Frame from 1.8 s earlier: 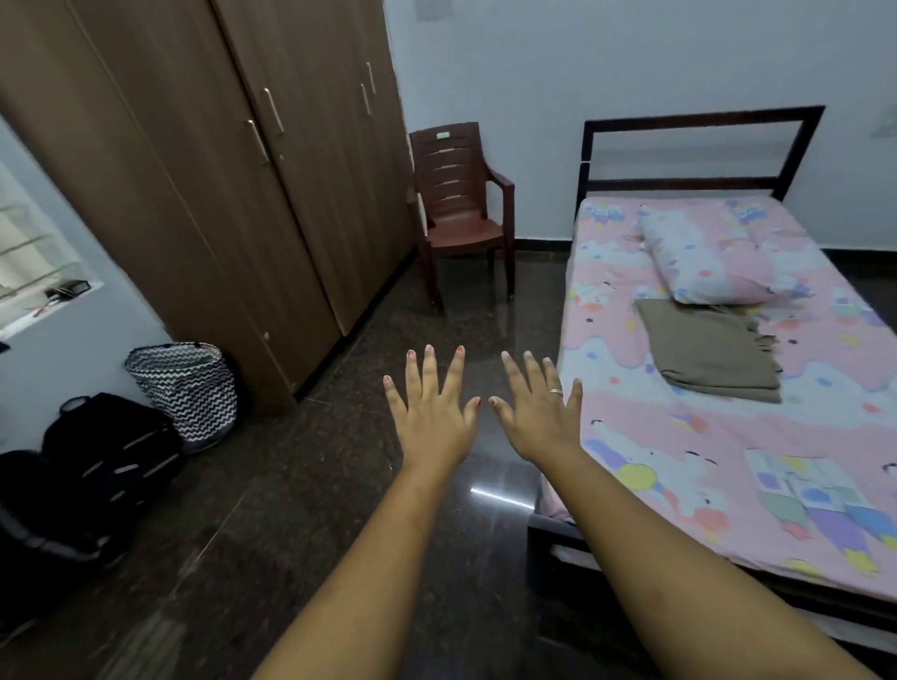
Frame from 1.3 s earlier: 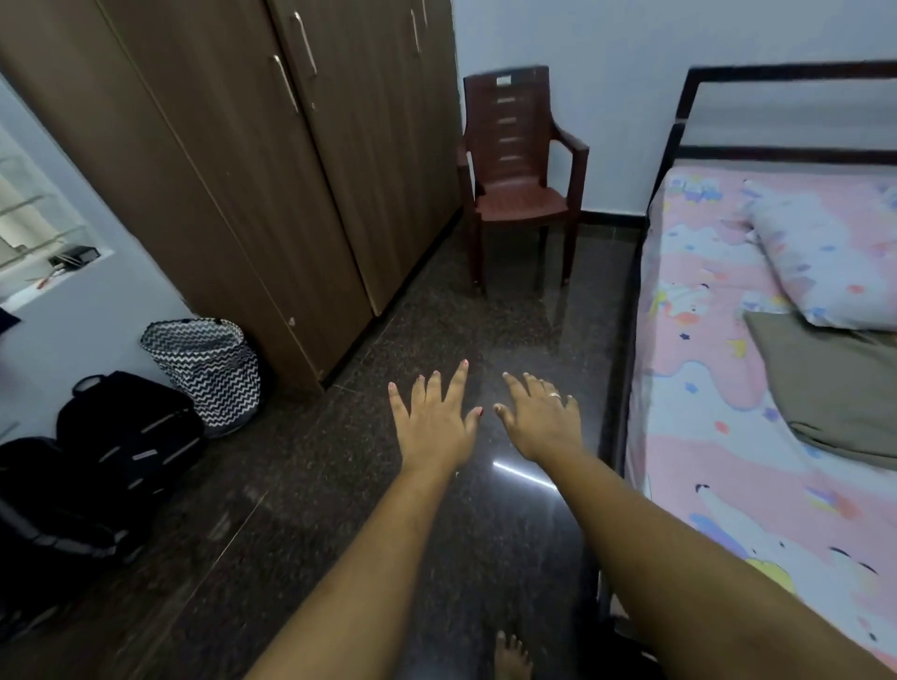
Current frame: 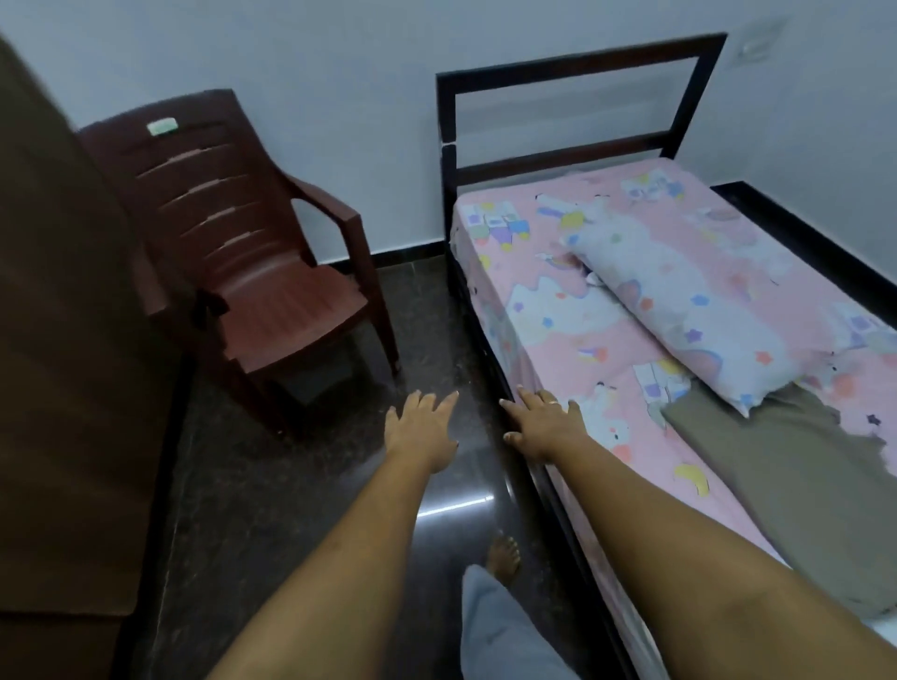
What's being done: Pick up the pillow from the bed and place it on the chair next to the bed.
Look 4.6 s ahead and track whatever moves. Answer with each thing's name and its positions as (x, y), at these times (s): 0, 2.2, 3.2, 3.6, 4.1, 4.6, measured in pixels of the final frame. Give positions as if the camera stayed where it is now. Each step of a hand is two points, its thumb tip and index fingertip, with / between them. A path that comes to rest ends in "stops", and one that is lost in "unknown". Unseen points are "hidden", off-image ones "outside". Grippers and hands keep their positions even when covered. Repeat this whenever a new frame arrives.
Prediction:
pink patterned pillow: (694, 306) (675, 299) (640, 164) (525, 117) (340, 127) (233, 173)
left hand: (457, 434)/(452, 381) (626, 253)/(602, 296) (586, 126)/(582, 147) (454, 98)/(444, 135) (250, 137)/(267, 169) (154, 247)/(179, 262)
right hand: (504, 429)/(502, 392) (708, 252)/(729, 252) (690, 135)/(693, 151) (555, 61)/(562, 79) (337, 67)/(353, 75) (191, 105)/(207, 108)

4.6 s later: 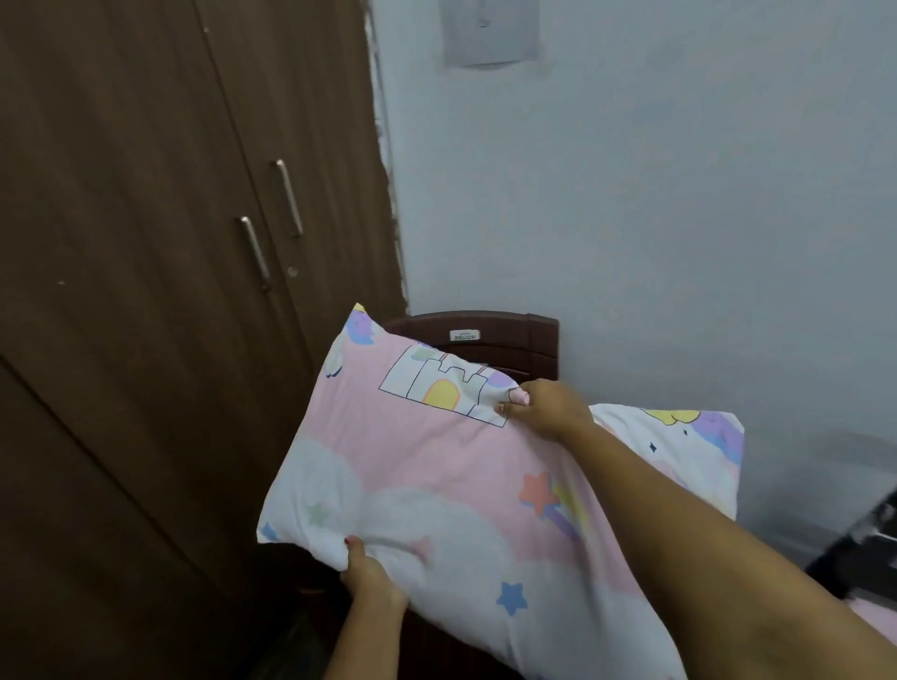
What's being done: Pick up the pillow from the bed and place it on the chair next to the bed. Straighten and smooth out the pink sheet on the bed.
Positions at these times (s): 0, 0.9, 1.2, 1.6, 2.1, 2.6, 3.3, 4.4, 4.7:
pink patterned pillow: (498, 498) (455, 431) (447, 425) (430, 403) (425, 417) (457, 408) (457, 408) hidden hidden
left hand: (353, 531)/(373, 541) (357, 496)/(368, 505) (388, 489)/(405, 516) (423, 380)/(420, 372) (430, 399)/(421, 370) (614, 474)/(618, 441) outside unknown
right hand: (496, 405)/(516, 414) (434, 365)/(448, 366) (444, 370)/(456, 369) (430, 383)/(433, 364) (515, 406)/(530, 385) (680, 477)/(710, 452) outside unknown

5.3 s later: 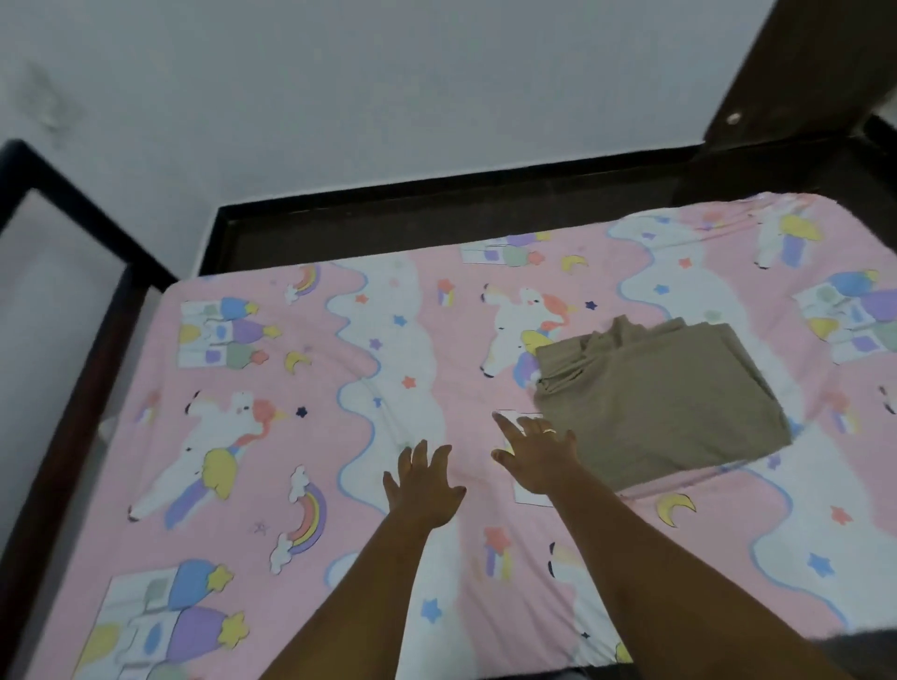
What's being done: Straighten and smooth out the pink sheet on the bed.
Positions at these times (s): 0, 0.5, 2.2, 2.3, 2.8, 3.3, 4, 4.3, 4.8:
pink unicorn bed sheet: (505, 400) (505, 400) (295, 455) (292, 455) (293, 463) (302, 470) (388, 419) (379, 431) (377, 402)
left hand: (461, 479)/(444, 440) (172, 612)/(151, 571) (49, 609)/(58, 614) (40, 629)/(43, 633) (26, 657)/(47, 671) (45, 643)/(50, 652) (242, 474)/(228, 465) (271, 407)/(250, 390) (287, 371)/(258, 343)
right hand: (495, 446)/(496, 408) (220, 569)/(243, 517) (87, 585)/(89, 563) (83, 587)/(77, 559) (81, 616)/(80, 593) (52, 676)/(42, 644) (270, 454)/(267, 439) (298, 392)/(293, 373) (272, 361)/(275, 341)

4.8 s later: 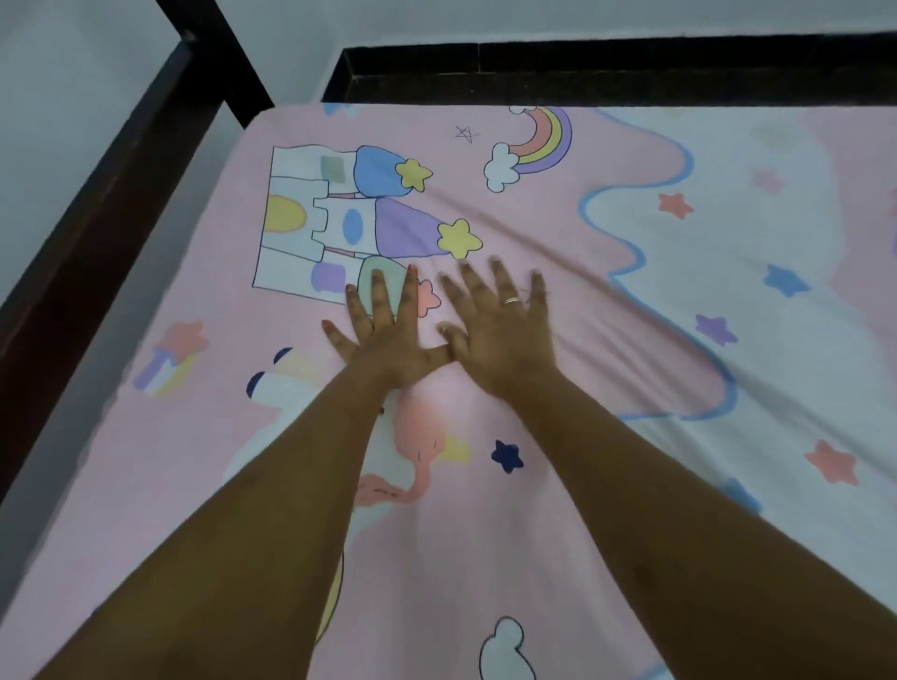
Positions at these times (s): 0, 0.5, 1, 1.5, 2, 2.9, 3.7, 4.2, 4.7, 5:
pink unicorn bed sheet: (561, 407) (513, 366) (523, 354) (504, 333) (512, 317) (484, 295) (583, 373) (656, 461) (516, 415) (473, 388)
left hand: (464, 341)/(409, 267) (464, 292)/(410, 202) (466, 274)/(409, 181) (445, 226)/(408, 171) (441, 222)/(413, 183) (442, 223)/(414, 194) (445, 230)/(418, 184) (510, 343)/(513, 300) (297, 297)/(271, 256) (189, 319)/(169, 289)
right hand: (445, 316)/(448, 269) (495, 203)/(506, 163) (546, 167)/(565, 154) (572, 138)/(571, 127) (572, 116)/(572, 120) (390, 133)/(376, 110) (571, 233)/(562, 198) (563, 383)/(562, 347) (340, 337)/(364, 282) (286, 289)/(303, 244)

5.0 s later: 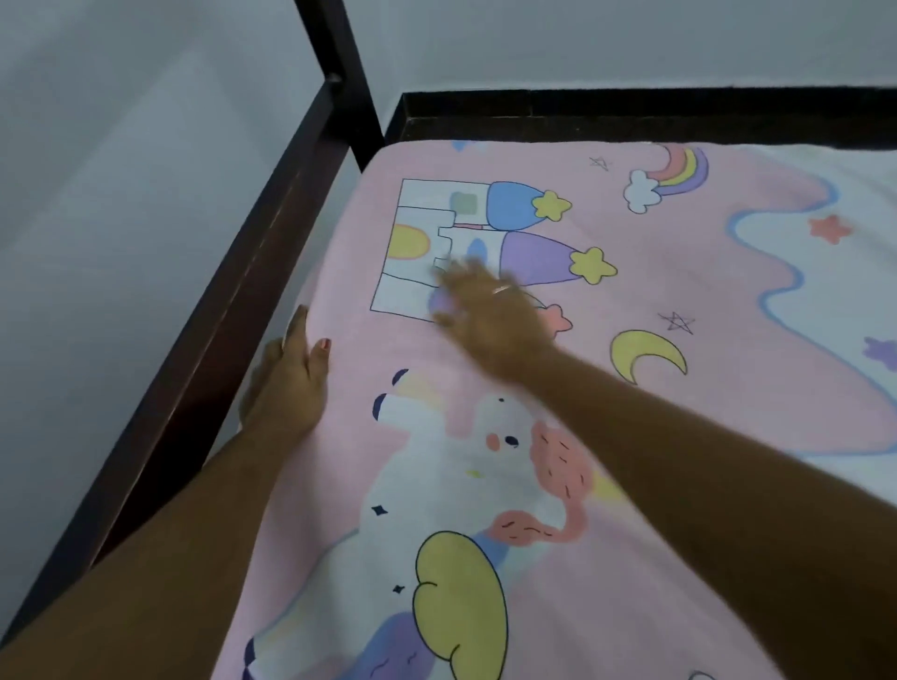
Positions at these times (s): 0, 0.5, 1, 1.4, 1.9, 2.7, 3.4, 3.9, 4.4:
pink unicorn bed sheet: (617, 421) (530, 393) (565, 421) (576, 508) outside outside outside outside outside
left hand: (322, 340)/(297, 310) (317, 334)/(291, 300) (307, 329)/(295, 308) (211, 567)/(207, 514) outside outside outside outside outside
right hand: (430, 313)/(438, 269) (459, 236)/(495, 199) (357, 302)/(367, 272) outside/(248, 591) outside/(356, 660) outside outside unknown

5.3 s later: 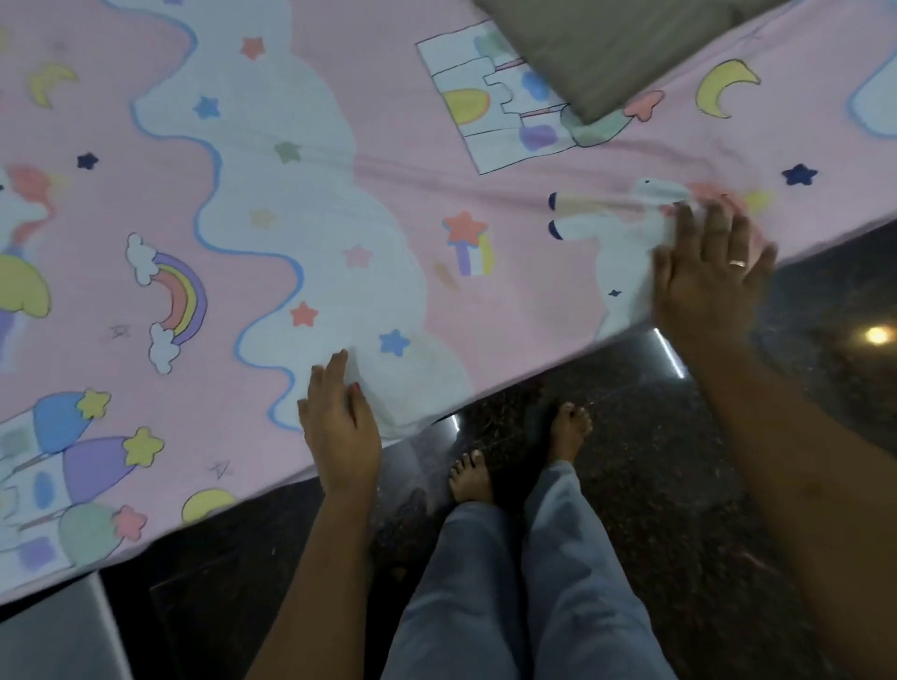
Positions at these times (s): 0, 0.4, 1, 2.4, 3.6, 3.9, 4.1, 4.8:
pink unicorn bed sheet: (406, 182) (373, 234) (426, 225) (581, 171) (847, 44) outside outside outside
left hand: (352, 390)/(343, 356) (327, 456)/(294, 434) (478, 413)/(439, 371) (828, 243)/(828, 188) outside outside outside outside
right hand: (665, 246)/(691, 207) (509, 373)/(506, 371) (677, 331)/(656, 346) outside outside outside outside outside

